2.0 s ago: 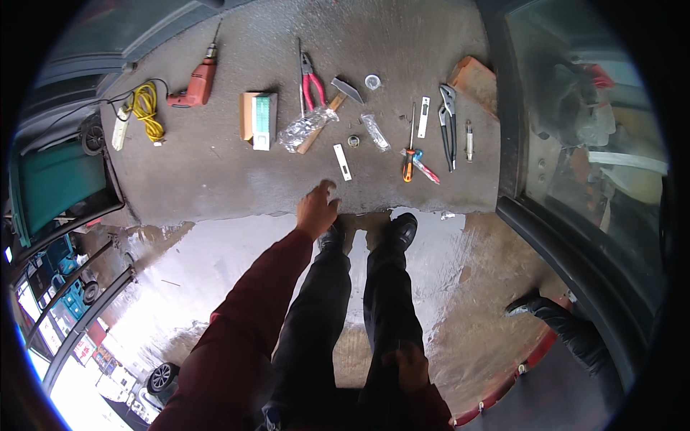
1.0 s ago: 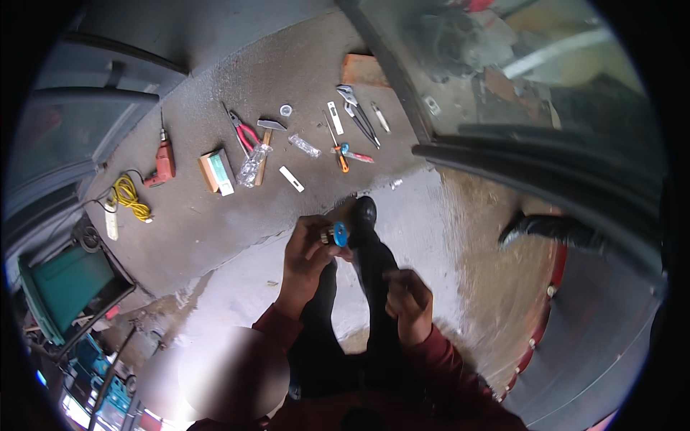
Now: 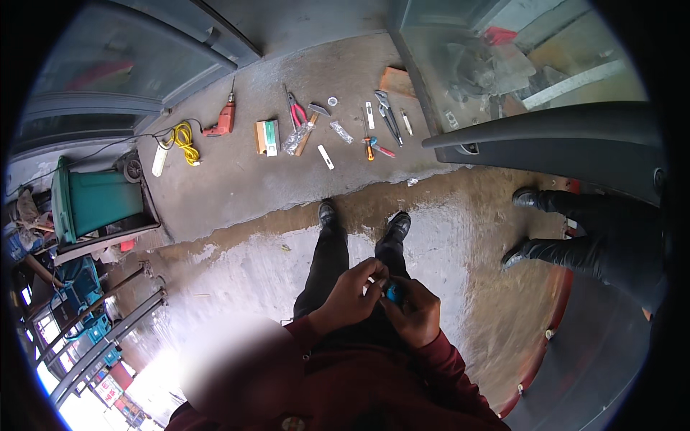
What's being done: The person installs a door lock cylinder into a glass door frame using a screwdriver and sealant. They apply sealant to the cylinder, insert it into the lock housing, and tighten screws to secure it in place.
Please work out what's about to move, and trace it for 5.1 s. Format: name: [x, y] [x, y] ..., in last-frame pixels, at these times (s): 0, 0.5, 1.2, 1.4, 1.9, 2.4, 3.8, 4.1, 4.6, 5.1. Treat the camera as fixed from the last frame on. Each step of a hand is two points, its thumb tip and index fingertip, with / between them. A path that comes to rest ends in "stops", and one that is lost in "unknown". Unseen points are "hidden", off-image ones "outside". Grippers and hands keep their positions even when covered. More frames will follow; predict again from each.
lock cylinder with blue face: [391, 291] [401, 269] [336, 247] [310, 240] [278, 252] [324, 230] hidden hidden [379, 200] [369, 203]
blue and silver trim ring: [332, 101] [332, 101] [332, 101] [332, 101] [332, 101] [332, 101] [332, 101] [332, 101] [342, 101] [357, 103]
small clear plastic wrapper: hidden hidden hidden hidden hidden hidden [320, 139] [350, 155] stops
left hand: [380, 281]/[382, 278] [354, 265]/[360, 253] [339, 261]/[344, 248] [314, 256]/[320, 247] [284, 254]/[288, 254] [294, 255]/[294, 254] [331, 126]/[331, 120] [334, 134]/[331, 126] [331, 103]/[327, 101] [347, 117]/[345, 108]
right hand: [385, 301]/[395, 282] [399, 280]/[401, 264] [346, 270]/[349, 249] [326, 265]/[327, 241] [295, 272]/[296, 252] [333, 245]/[328, 229] [380, 209]/[376, 210] [374, 225]/[370, 227] [375, 220]/[372, 219] [366, 220]/[364, 220]

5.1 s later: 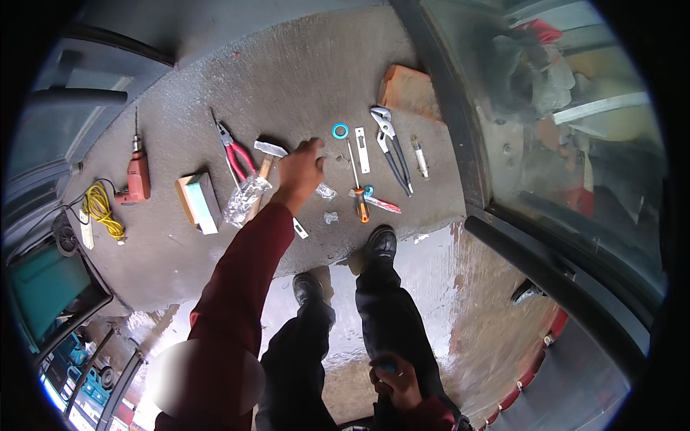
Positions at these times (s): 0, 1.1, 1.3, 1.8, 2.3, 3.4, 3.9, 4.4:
lock cylinder with blue face: [386, 367] [386, 407] outside outside hidden hidden hidden hidden
blue and silver trim ring: [341, 131] [346, 416] outside hidden hidden hidden hidden hidden
left hand: [323, 160]/[320, 143] [327, 378]/[330, 374] outside unknown
right hand: [378, 372]/[373, 364] [380, 411]/[370, 399] outside unknown

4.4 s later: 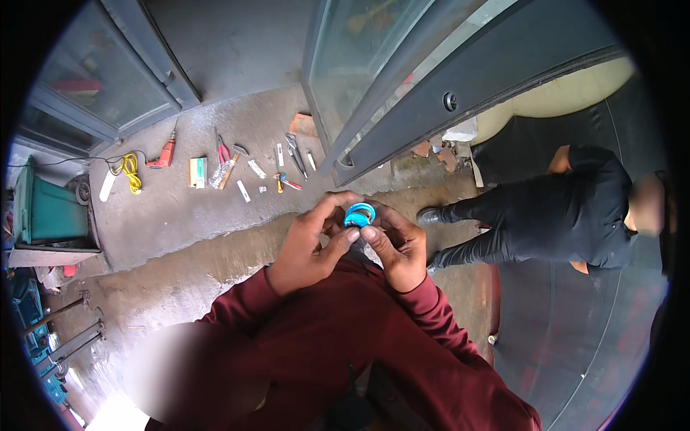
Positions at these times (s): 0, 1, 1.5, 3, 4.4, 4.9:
lock cylinder with blue face: [357, 220] [343, 210] [353, 195] [351, 221] [363, 233] [380, 220]
blue and silver trim ring: [361, 212] [350, 209] [356, 195] [350, 220] [365, 232] [380, 219]
left hand: [355, 232]/[355, 198] [345, 229]/[339, 196] [350, 210]/[349, 180] [339, 230]/[339, 225] [344, 230]/[340, 223] [273, 226]/[271, 217]
right hand: [365, 230]/[362, 208] [364, 209]/[351, 205] [363, 201]/[367, 210] [356, 224]/[355, 220] [385, 227]/[369, 236] [400, 221]/[384, 224]

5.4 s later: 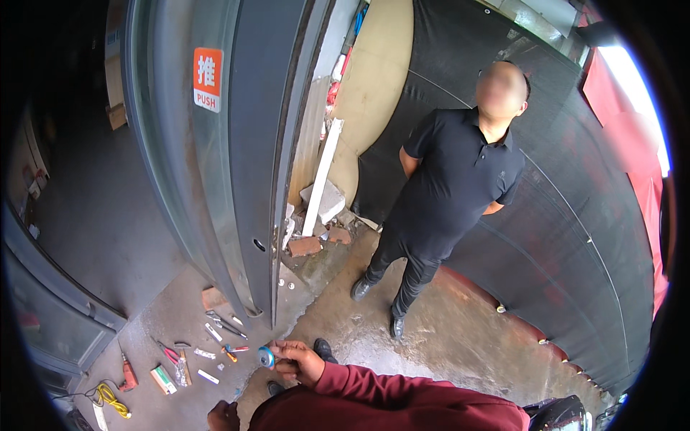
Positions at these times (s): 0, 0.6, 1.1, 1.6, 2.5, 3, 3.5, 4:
lock cylinder with blue face: [266, 356] [268, 358] [270, 358] [274, 359] [273, 354] [293, 343] [279, 312] [259, 249]
blue and silver trim ring: [267, 356] [270, 357] [268, 359] [271, 360] [271, 356] [291, 344] [277, 314] [256, 253]
left hand: [232, 406]/[231, 409] [272, 377]/[255, 353] [272, 371]/[257, 354] [272, 370]/[260, 355] [274, 368]/[268, 354] [288, 353]/[288, 343] [278, 322]/[274, 315] [260, 260]/[252, 255]
right hand: [275, 349]/[268, 354] [277, 355]/[268, 350] [275, 359]/[269, 354] [277, 365]/[270, 351] [279, 358]/[276, 353] [302, 335]/[291, 337] [332, 303]/[320, 309] [328, 280]/[320, 281]

